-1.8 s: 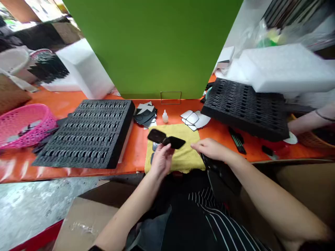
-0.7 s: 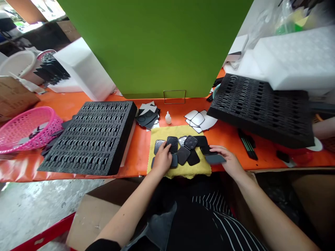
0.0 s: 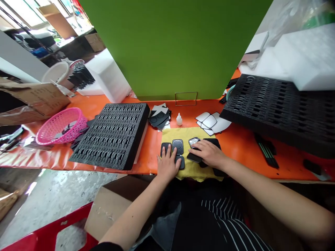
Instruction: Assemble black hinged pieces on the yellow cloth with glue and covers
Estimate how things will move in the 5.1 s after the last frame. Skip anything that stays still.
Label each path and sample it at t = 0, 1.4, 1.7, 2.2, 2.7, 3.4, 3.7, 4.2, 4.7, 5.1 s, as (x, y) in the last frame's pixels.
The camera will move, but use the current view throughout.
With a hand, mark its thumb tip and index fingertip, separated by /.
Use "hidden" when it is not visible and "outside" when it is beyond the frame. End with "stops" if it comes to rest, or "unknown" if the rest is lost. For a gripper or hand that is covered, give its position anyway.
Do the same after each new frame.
black hinged piece: (165, 153) (159, 150) (158, 151) (158, 156) stops
black hinged piece: (178, 155) (174, 156) stops
black hinged piece: (195, 150) (188, 158) (185, 157) stops
black hinged piece: (201, 151) (201, 151) (197, 151) (199, 146) (198, 158) stops
black hinged piece: (218, 160) (218, 160) (218, 160) (218, 160) (218, 160) (218, 160) (218, 160) (218, 160) (211, 157) (212, 157)
black hinged piece: (214, 150) (214, 150) (214, 150) (214, 150) (214, 150) (231, 156) (233, 159) (229, 157) stops
left hand: (180, 160)/(176, 148) (179, 164)/(178, 148) (179, 163)/(178, 147) (188, 167)/(185, 148) (195, 166)/(190, 147) (204, 168)/(200, 146) (205, 168)/(200, 146) unknown
right hand: (199, 154)/(189, 151) (189, 147)/(190, 137) (194, 151)/(194, 145) (204, 151)/(198, 147) (204, 149)/(199, 138) (246, 164)/(231, 157) (241, 159)/(230, 154) (225, 152)/(223, 143) (208, 160)/(205, 148) (210, 163)/(208, 148)

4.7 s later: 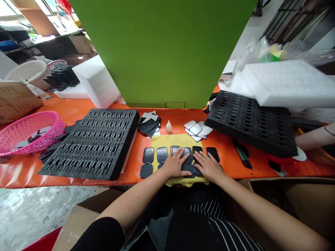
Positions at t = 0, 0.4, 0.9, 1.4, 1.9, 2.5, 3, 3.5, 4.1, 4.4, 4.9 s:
small white glue bottle: (169, 127) (169, 127) (169, 127) (169, 127) (160, 135) (154, 139) (153, 137) (153, 137) (155, 138) (160, 142) (158, 145)
left hand: (192, 175)/(190, 153) (192, 170)/(190, 153) (175, 166)/(172, 151) (164, 165)/(159, 151) (149, 171)/(148, 160) (150, 170)/(149, 160) unknown
right hand: (196, 165)/(193, 154) (197, 168)/(195, 153) (194, 171)/(192, 156) (178, 128)/(174, 130) (159, 133)/(163, 131) (149, 140)/(153, 139) (149, 139)/(152, 140) (148, 139)/(152, 140) (150, 138)/(154, 140) (155, 141)/(159, 144) (153, 146)/(157, 148)

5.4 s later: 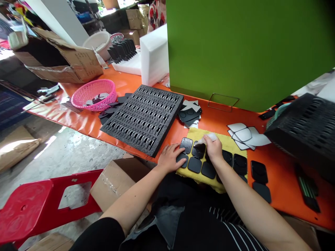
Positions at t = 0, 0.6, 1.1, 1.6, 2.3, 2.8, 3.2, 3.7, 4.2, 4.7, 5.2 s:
small white glue bottle: (208, 138) (208, 136) (214, 138) (213, 146) (225, 142) (232, 150) (232, 151) (241, 147) (248, 156) (251, 158) (259, 153)
left hand: (185, 160)/(184, 149) (198, 175)/(199, 159) (198, 175)/(199, 159) (198, 175)/(199, 159) (215, 179)/(215, 165) (213, 179)/(215, 164) (214, 179)/(216, 163) (229, 185)/(230, 170) (228, 184)/(230, 169) (228, 185)/(230, 169) (244, 193)/(247, 176)
right hand: (205, 135)/(205, 139) (204, 134)/(206, 136) (211, 135)/(211, 138) (208, 144)/(209, 146) (221, 138)/(222, 141) (228, 146)/(227, 149) (227, 149)/(227, 151) (237, 143)/(237, 145) (245, 151)/(242, 154) (247, 154)/(246, 157) (255, 149)/(252, 152)

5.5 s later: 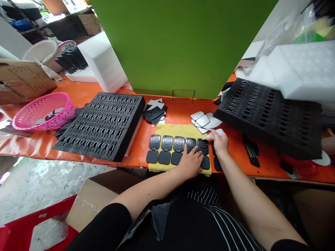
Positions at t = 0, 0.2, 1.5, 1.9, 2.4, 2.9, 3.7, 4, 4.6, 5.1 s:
small white glue bottle: (216, 134) (219, 139) hidden (235, 143) (242, 145) (200, 134) (182, 112) stops
left hand: (204, 168)/(206, 155) (204, 168)/(206, 155) (220, 170)/(222, 158) (220, 170)/(223, 158) (222, 169)/(223, 158) (208, 136)/(205, 130) (188, 116)/(180, 106) (190, 142)/(191, 140) (224, 170)/(224, 157) (225, 169)/(223, 153)

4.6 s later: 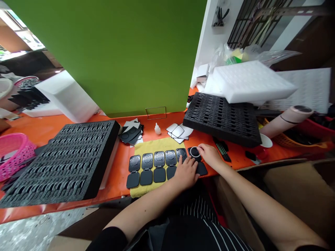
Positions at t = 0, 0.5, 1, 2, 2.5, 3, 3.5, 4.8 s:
left hand: (201, 175)/(199, 162) (202, 173)/(198, 158) (199, 170)/(196, 158) (187, 170)/(184, 163) (186, 167)/(183, 160) (173, 174)/(173, 167) (174, 175)/(173, 165) (165, 174)/(166, 167)
right hand: (199, 147)/(198, 149) (198, 147)/(197, 150) (207, 120)/(207, 121) (183, 147)/(184, 149) (205, 120)/(203, 119) (207, 109)/(209, 108) (171, 150)/(171, 152) (206, 112)/(207, 113)

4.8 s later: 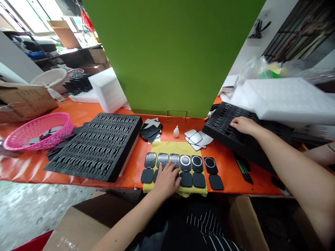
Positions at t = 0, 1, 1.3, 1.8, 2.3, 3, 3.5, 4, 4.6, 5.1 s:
silver metal ring: hidden hidden hidden hidden (170, 152) (161, 159) (161, 159) (161, 159) hidden hidden
silver metal ring: hidden hidden hidden hidden hidden hidden hidden (239, 110) (148, 158) (148, 158)
left hand: (180, 178)/(181, 171) (176, 177)/(176, 169) (176, 171)/(176, 164) (169, 176)/(172, 172) (165, 176)/(165, 168) (163, 173)/(164, 168) (158, 170)/(159, 165) (148, 172)/(150, 167) (149, 173)/(151, 168) (149, 171)/(150, 164)
right hand: (230, 124)/(231, 125) (177, 152)/(176, 152) (214, 131)/(211, 129) (232, 121)/(232, 122) (173, 146)/(173, 148) (175, 146)/(172, 143) (234, 117)/(234, 118) (242, 109)/(241, 108) (149, 152)/(150, 153) (153, 156)/(153, 156)

